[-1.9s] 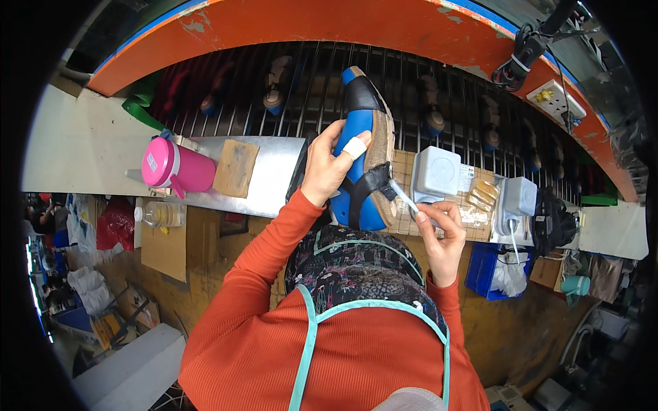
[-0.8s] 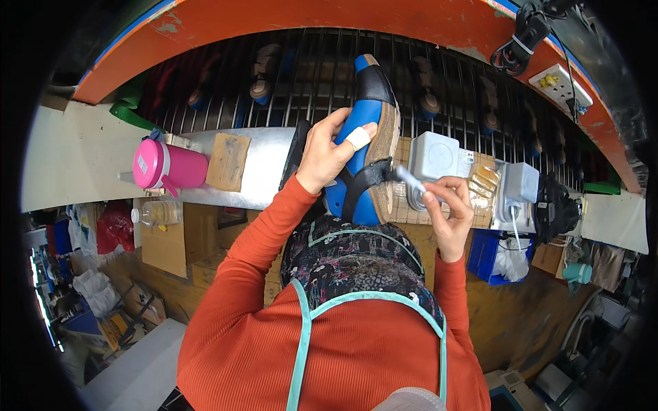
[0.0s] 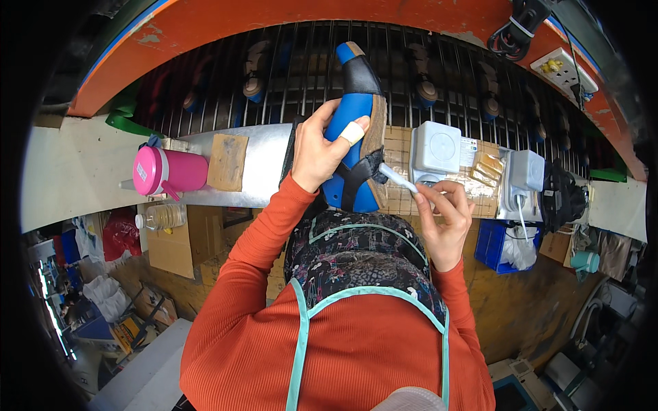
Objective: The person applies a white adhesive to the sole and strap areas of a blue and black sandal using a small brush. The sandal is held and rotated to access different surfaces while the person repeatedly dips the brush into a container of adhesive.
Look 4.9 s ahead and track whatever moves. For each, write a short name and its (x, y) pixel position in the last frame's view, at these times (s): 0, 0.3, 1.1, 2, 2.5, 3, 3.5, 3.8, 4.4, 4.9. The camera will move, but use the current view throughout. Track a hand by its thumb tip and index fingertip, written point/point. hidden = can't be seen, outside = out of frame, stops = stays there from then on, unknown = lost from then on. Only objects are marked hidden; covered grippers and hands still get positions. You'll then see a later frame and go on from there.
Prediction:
blue and black sandal on a last: (359, 132) (361, 129) (364, 147) (357, 189) (361, 150) (350, 152) (332, 95) (332, 67) (304, 72) (304, 72)
small white brush: (398, 179) (399, 181) (401, 180) (391, 184) (406, 145) (419, 156) (453, 147) (456, 151) (434, 136) (428, 143)
left hand: (365, 121)/(352, 107) (364, 114)/(354, 106) (358, 106)/(376, 114) (359, 149)/(392, 164) (349, 120)/(371, 120) (355, 123)/(354, 117) (310, 89)/(342, 92) (319, 61)/(337, 65) (237, 96)/(211, 96) (164, 157)/(144, 163)
right hand: (416, 199)/(420, 188) (417, 196)/(421, 184) (416, 190)/(419, 178) (413, 179)/(411, 167) (423, 162)/(426, 149) (421, 164)/(421, 154) (454, 164)/(452, 152) (456, 170)/(454, 163) (438, 151)/(435, 146) (433, 156)/(429, 149)

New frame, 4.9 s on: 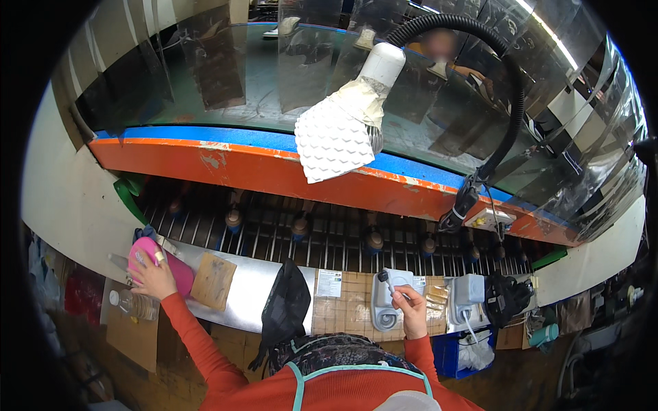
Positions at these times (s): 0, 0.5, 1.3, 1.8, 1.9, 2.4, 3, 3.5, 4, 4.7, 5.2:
small white brush: (390, 286) (388, 292) (387, 298) (368, 293) (363, 288) (362, 255) (389, 251) (413, 247) (457, 325) (452, 313) (455, 305)
blue and black sandal on a last: (374, 238) (374, 238) (374, 238) (374, 238) (374, 238) (374, 238) (365, 239) (383, 262) (398, 355) (388, 325) (392, 319)
left hand: (157, 253)/(136, 247) (161, 259)/(141, 246) (160, 285)/(143, 256) (183, 276)/(162, 253) (214, 271)/(199, 252) (333, 315)/(336, 304) (313, 298)/(316, 287) (335, 286)/(335, 272) (386, 351)/(404, 342) (378, 341)/(386, 327) (147, 296)/(161, 294)
right hand: (394, 294)/(391, 290) (391, 301)/(389, 296) (391, 305)/(388, 302) (374, 301)/(370, 298) (369, 297)/(364, 294) (356, 263)/(359, 273) (358, 241)/(370, 219) (397, 258)/(405, 259) (432, 365)/(441, 340) (443, 346)/(435, 321) (445, 337)/(435, 314)

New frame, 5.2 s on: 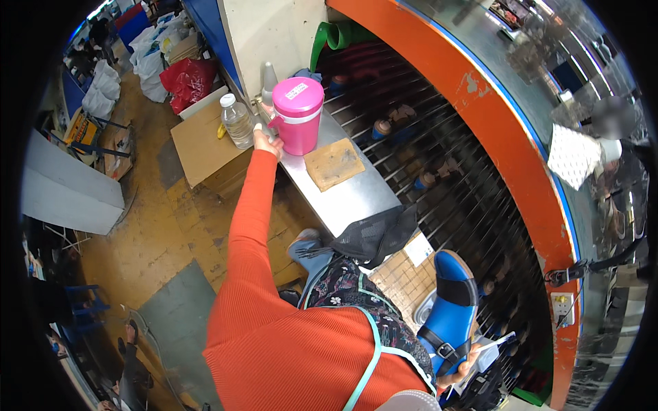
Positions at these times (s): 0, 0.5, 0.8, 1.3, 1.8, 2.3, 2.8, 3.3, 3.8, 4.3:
small white brush: (497, 342) (486, 295) (485, 272) (482, 258) (494, 275) (487, 261) (476, 230) (481, 215) hidden hidden
blue and black sandal on a last: (450, 313) (430, 274) (430, 255) (425, 244) (436, 261) (426, 255) (418, 231) (426, 206) (418, 184) (406, 181)
pink lidded jug with handle: (297, 115) (296, 107) (285, 99) (180, 105) (201, 87) (213, 81) stops
yellow banana: (221, 130) (221, 130) (221, 130) (221, 130) (221, 130) (221, 130) (221, 130) (221, 130) (191, 131) (205, 77)
left hand: (258, 125)/(268, 135) (316, 84)/(318, 89) (276, 80)/(290, 86) (160, 95)/(168, 93) (188, 79)/(191, 75) (191, 71)/(198, 69) (190, 120)/(191, 123) (231, 150)/(224, 143) (192, 151)/(196, 155) (201, 86)/(202, 92)
right hand: (471, 360)/(474, 339) (465, 322)/(464, 303) (462, 298)/(463, 287) (461, 280)/(459, 272) (461, 295)/(465, 282) (454, 293)/(460, 279) (457, 269)/(461, 252) (459, 252)/(459, 239) (442, 221)/(443, 210) (425, 204)/(427, 197)

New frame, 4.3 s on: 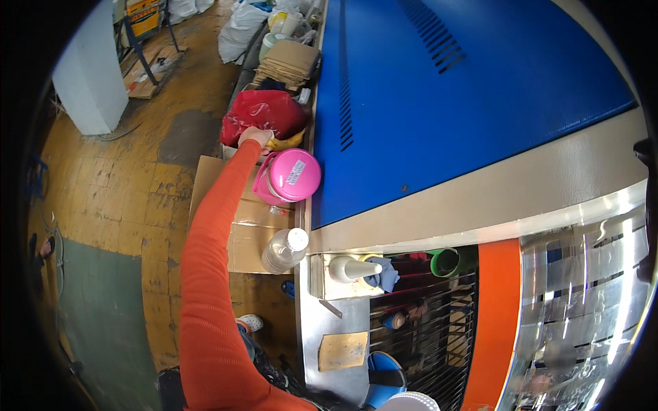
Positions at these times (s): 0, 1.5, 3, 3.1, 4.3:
blue and black sandal on a last: (385, 380) outside outside outside outside
left hand: (271, 134)/(267, 138) (306, 292)/(310, 274) outside outside outside
right hand: (389, 408)/(391, 398) outside outside outside outside

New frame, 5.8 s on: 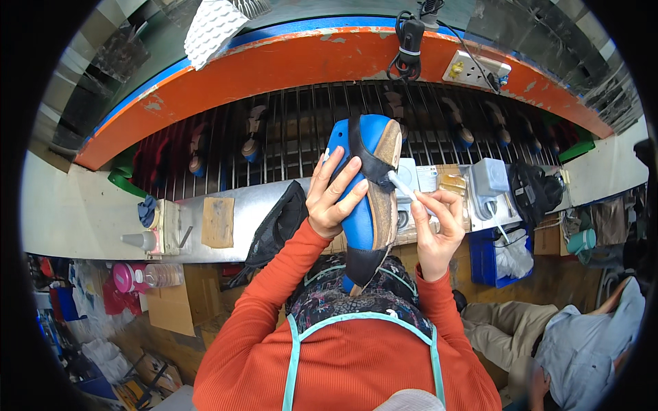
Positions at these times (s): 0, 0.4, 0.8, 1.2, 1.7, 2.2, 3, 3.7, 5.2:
small white brush: (404, 188) (411, 161) (413, 163) (409, 173) (405, 187) (399, 217) (389, 199) (387, 185) (393, 202)
blue and black sandal on a last: (366, 197) (366, 199) (366, 196) (366, 200) (368, 203) (362, 200) (353, 189) stops
left hand: (363, 191)/(365, 182) (363, 193)/(366, 186) (364, 193)/(366, 186) (364, 194)/(366, 185) (366, 195)/(366, 182) (367, 185)/(352, 175) (354, 184)/(350, 177) (351, 182)/(354, 178) (351, 173)/(340, 155)
right hand: (413, 204)/(418, 192) (422, 181)/(429, 169) (427, 180)/(435, 167) (426, 187)/(430, 176) (426, 195)/(429, 182) (416, 209)/(417, 196) (401, 214)/(405, 201) (403, 199)/(411, 186) (403, 219)/(404, 209)

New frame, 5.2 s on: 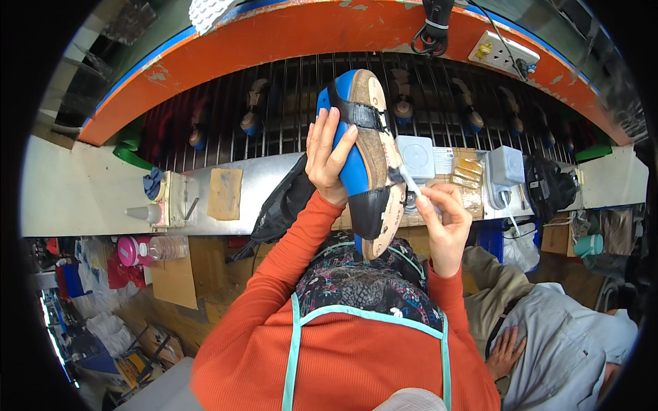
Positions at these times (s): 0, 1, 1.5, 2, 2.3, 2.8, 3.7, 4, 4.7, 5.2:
small white brush: (409, 182) (403, 189) (408, 191) (401, 202) (398, 209) (429, 197) (423, 196) (412, 215) (413, 197) (415, 191)
blue and black sandal on a last: (366, 161) (353, 152) (361, 152) (365, 152) (362, 155) (344, 164) (362, 172) (368, 171) (366, 167) (385, 174)
left hand: (366, 148)/(357, 128) (352, 141)/(349, 122) (357, 139)/(357, 120) (354, 137)/(351, 112) (355, 138)/(349, 112) (351, 156)/(327, 123) (348, 161)/(350, 135) (355, 163)/(357, 134) (352, 162)/(356, 134) (375, 170)/(375, 141)
right hand: (418, 201)/(420, 190) (413, 201)/(418, 189) (415, 202)/(420, 190) (409, 210)/(414, 199) (410, 209)/(414, 198) (437, 212)/(439, 208) (429, 211)/(429, 206) (422, 227)/(425, 216) (422, 213)/(426, 201) (425, 202)/(428, 190)

